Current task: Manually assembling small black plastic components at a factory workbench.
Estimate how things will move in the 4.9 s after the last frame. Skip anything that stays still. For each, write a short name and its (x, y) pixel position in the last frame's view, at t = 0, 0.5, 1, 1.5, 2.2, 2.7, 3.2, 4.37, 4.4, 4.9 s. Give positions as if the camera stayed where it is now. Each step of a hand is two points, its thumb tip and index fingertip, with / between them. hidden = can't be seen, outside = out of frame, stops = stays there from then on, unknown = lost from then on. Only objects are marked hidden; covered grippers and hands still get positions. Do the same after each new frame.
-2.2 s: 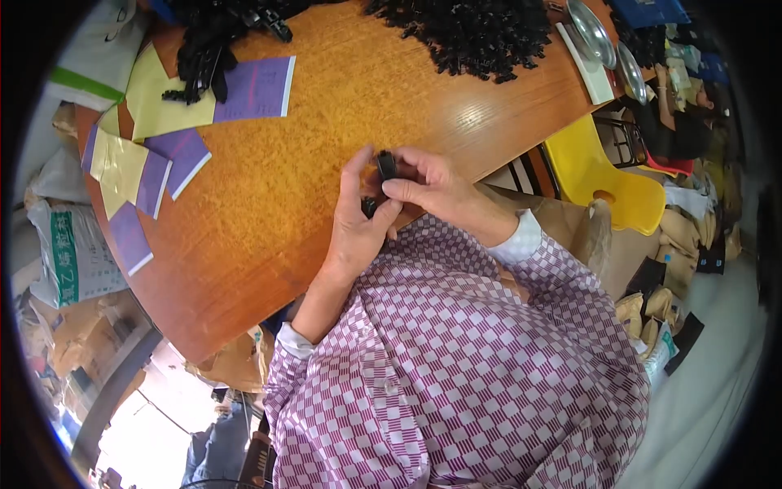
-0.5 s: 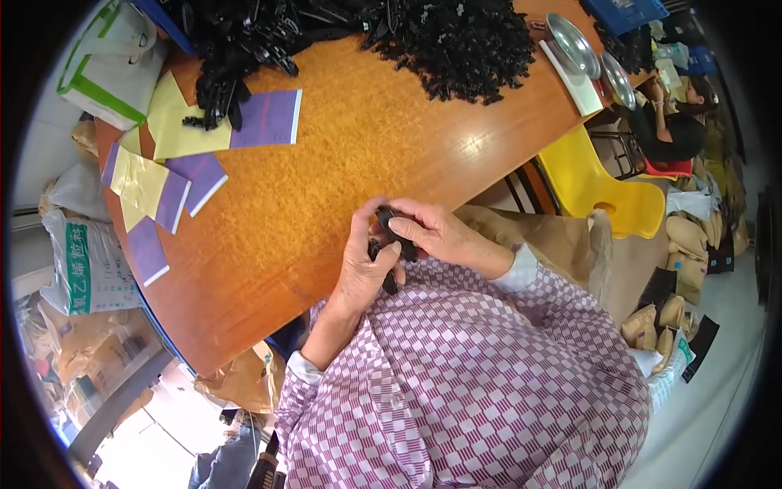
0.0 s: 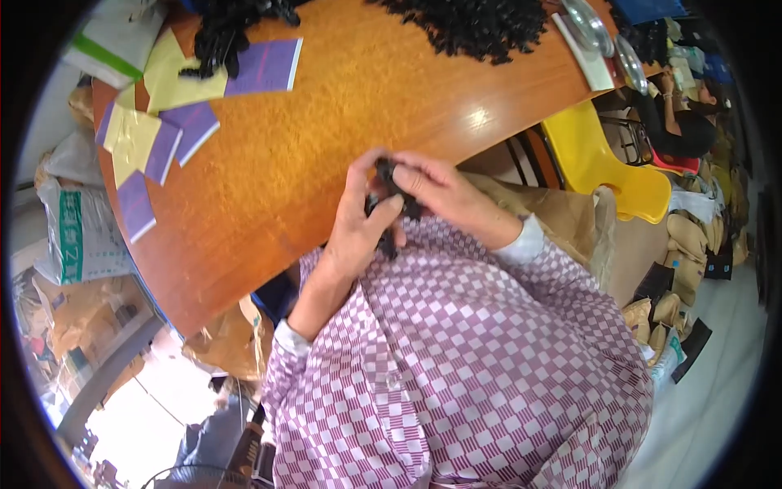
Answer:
black oblong plastic housing: (382, 230) (382, 226) (365, 207) (378, 225) (351, 198) (354, 195) (352, 197) (342, 217) (342, 217) hidden
black oblong plastic housing: (396, 186) (399, 183) (373, 176) (389, 183) (360, 161) (366, 152) (359, 148) (349, 190) (346, 195) (269, 237)
small black plastic clip: hidden hidden hidden hidden (425, 107) (422, 120) (372, 142) hidden hidden hidden
left hand: (397, 202)/(382, 153) (405, 204)/(383, 147) (384, 182)/(359, 146) (391, 178)/(380, 150) (357, 155)/(353, 132) (361, 151)/(361, 130) (358, 158)/(345, 126) (360, 209)/(325, 165) (361, 212)/(326, 170) (279, 240)/(251, 221)
right hand: (400, 171)/(377, 162) (405, 164)/(383, 156) (398, 187)/(403, 177) (402, 190)/(412, 183) (438, 111)/(437, 104) (431, 118)/(429, 108) (381, 145)/(376, 148) (345, 203)/(333, 184) (347, 207)/(334, 187) (316, 212)/(302, 206)

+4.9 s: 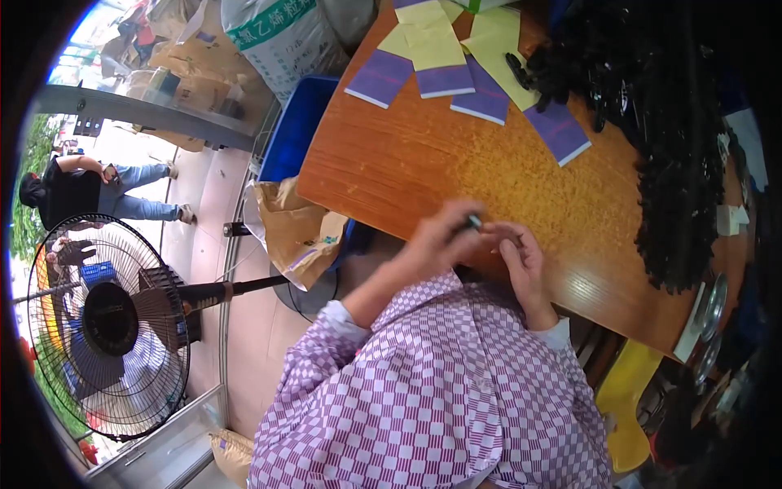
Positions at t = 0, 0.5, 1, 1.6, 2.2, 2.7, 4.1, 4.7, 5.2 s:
black oblong plastic housing: (518, 70) (518, 70) (492, 71) (509, 136) (583, 271) (575, 261) (577, 277) (505, 165) (505, 165)
small black plastic clip: hidden hidden hidden (643, 256) (633, 279) (583, 275) hidden hidden hidden
left hand: (468, 232)/(470, 201) (360, 100)/(359, 76) (479, 66)/(490, 52) (509, 160)/(511, 142) (580, 283)/(588, 263) (568, 283)/(578, 251) (561, 286)/(586, 257) (571, 87)/(566, 80) (564, 117)/(556, 97)
right hand: (505, 244)/(500, 230) (493, 260)/(491, 254) (628, 289)/(631, 287) (642, 258)/(650, 258) (630, 285)/(628, 283) (585, 284)/(584, 279) (576, 285)/(581, 267) (646, 251)/(651, 247) (655, 227)/(656, 220)

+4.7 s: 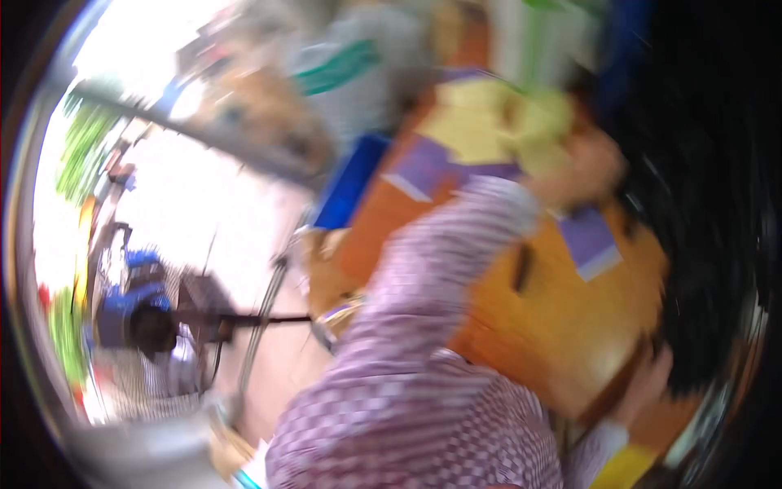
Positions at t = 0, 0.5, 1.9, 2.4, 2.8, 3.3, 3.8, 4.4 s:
black oblong plastic housing: hidden hidden (541, 269) (554, 297) (554, 296) (559, 315) (539, 321) (530, 298)
small black plastic clip: hidden hidden (578, 287) (575, 306) (570, 305) hidden hidden hidden
left hand: (605, 178)/(602, 170) (589, 216)/(586, 193) (535, 269)/(545, 258) (547, 299)/(558, 287) (550, 310)/(558, 288) (547, 332)/(558, 305) (547, 335)/(548, 317) (532, 315)/(535, 269)
right hand: (653, 346)/(661, 342) (665, 325)/(669, 316) (574, 297)/(577, 287) (575, 313)/(577, 310) (573, 313)/(572, 310) (562, 332)/(564, 329) (549, 335)/(547, 330) (524, 310)/(523, 288)

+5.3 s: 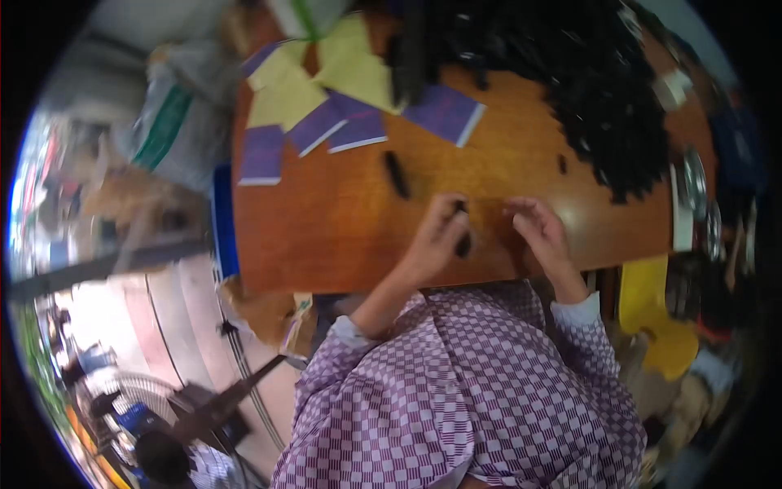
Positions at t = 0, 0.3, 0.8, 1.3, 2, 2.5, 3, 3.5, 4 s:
black oblong plastic housing: (462, 229) (455, 226) (442, 220) (428, 215) (449, 229) hidden hidden hidden hidden
black oblong plastic housing: hidden hidden hidden (459, 182) (472, 216) (464, 212) (432, 205) (434, 212) (440, 220)
small black plastic clip: (562, 164) (562, 164) (575, 168) (570, 202) (485, 236) hidden hidden hidden hidden
left hand: (461, 217)/(465, 202) (420, 117)/(421, 116) (420, 71)/(406, 64) (452, 176)/(455, 172) (479, 238)/(470, 207) (473, 231)/(462, 204) (445, 218)/(422, 194) (454, 225)/(427, 187) (458, 229)/(435, 198)
right hand: (518, 220)/(512, 205) (583, 212)/(585, 207) (569, 179)/(580, 174) (574, 201)/(571, 195) (489, 231)/(486, 225) (483, 223)/(480, 214) (449, 206)/(450, 200) (440, 221)/(432, 205) (443, 228)/(438, 214)

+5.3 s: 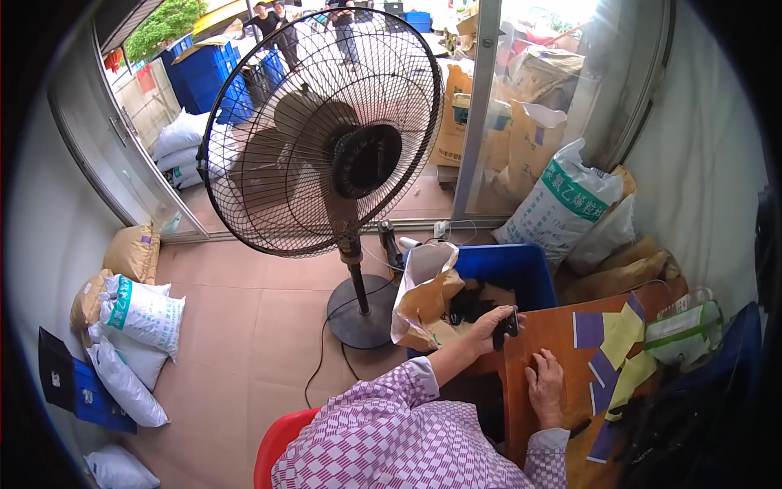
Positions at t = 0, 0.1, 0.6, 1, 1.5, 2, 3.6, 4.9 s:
black oblong plastic housing: (499, 335) (495, 332) (474, 324) (458, 339) (425, 331) hidden hidden hidden
black oblong plastic housing: (511, 322) (506, 317) (481, 310) (465, 325) (432, 325) hidden hidden hidden
black oblong plastic housing: hidden hidden hidden hidden hidden hidden (593, 437) (555, 459)
left hand: (510, 307)/(515, 312) (503, 303)/(507, 307) (479, 299)/(484, 300) (464, 315)/(468, 316) (434, 314)/(438, 318) (502, 278)/(497, 269) (598, 429)/(597, 432) (554, 458)/(554, 457)
right hand: (530, 372)/(538, 358) (525, 366)/(534, 349) (518, 361)/(527, 343) (520, 367)/(529, 350) (521, 358)/(530, 341) (512, 415)/(523, 408) outside outside

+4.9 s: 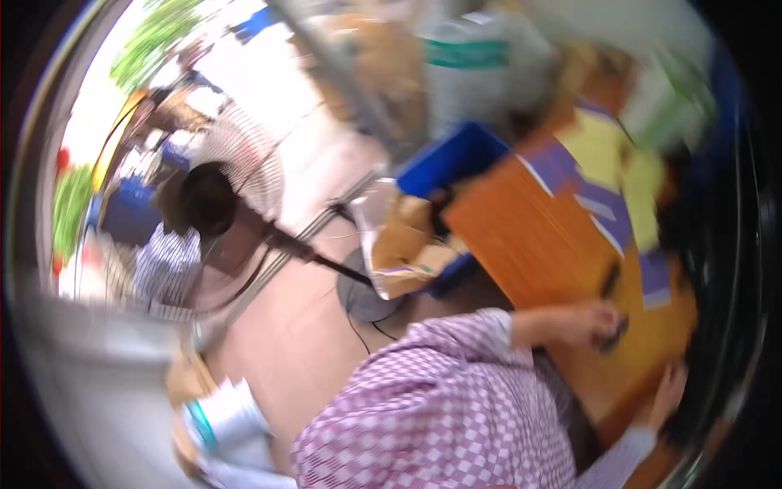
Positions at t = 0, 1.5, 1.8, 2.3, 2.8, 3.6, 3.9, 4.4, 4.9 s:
black oblong plastic housing: (613, 334) (622, 353) (620, 364) (615, 378) (615, 376) (626, 375) (643, 250) (630, 215) (599, 351)
black oblong plastic housing: hidden (646, 239) (646, 239) (646, 239) (646, 239) (646, 239) (643, 236) (639, 231) (625, 354)
small black plastic clip: hidden hidden hidden hidden hidden hidden hidden (659, 389) (641, 390)
left hand: (611, 333)/(610, 332) (621, 345)/(624, 346) (619, 354)/(623, 355) (616, 368)/(619, 371) (612, 375)/(618, 371) (615, 388)/(636, 373) (652, 263)/(648, 253) (637, 233)/(631, 230) (619, 366)/(619, 353)
right hand: (670, 367)/(677, 362) (637, 363)/(639, 364) (632, 375)/(634, 375) (619, 388)/(624, 385) (615, 379)/(634, 361) (625, 380)/(630, 368) (648, 400)/(659, 395) (652, 394)/(656, 396) (637, 404)/(643, 402)

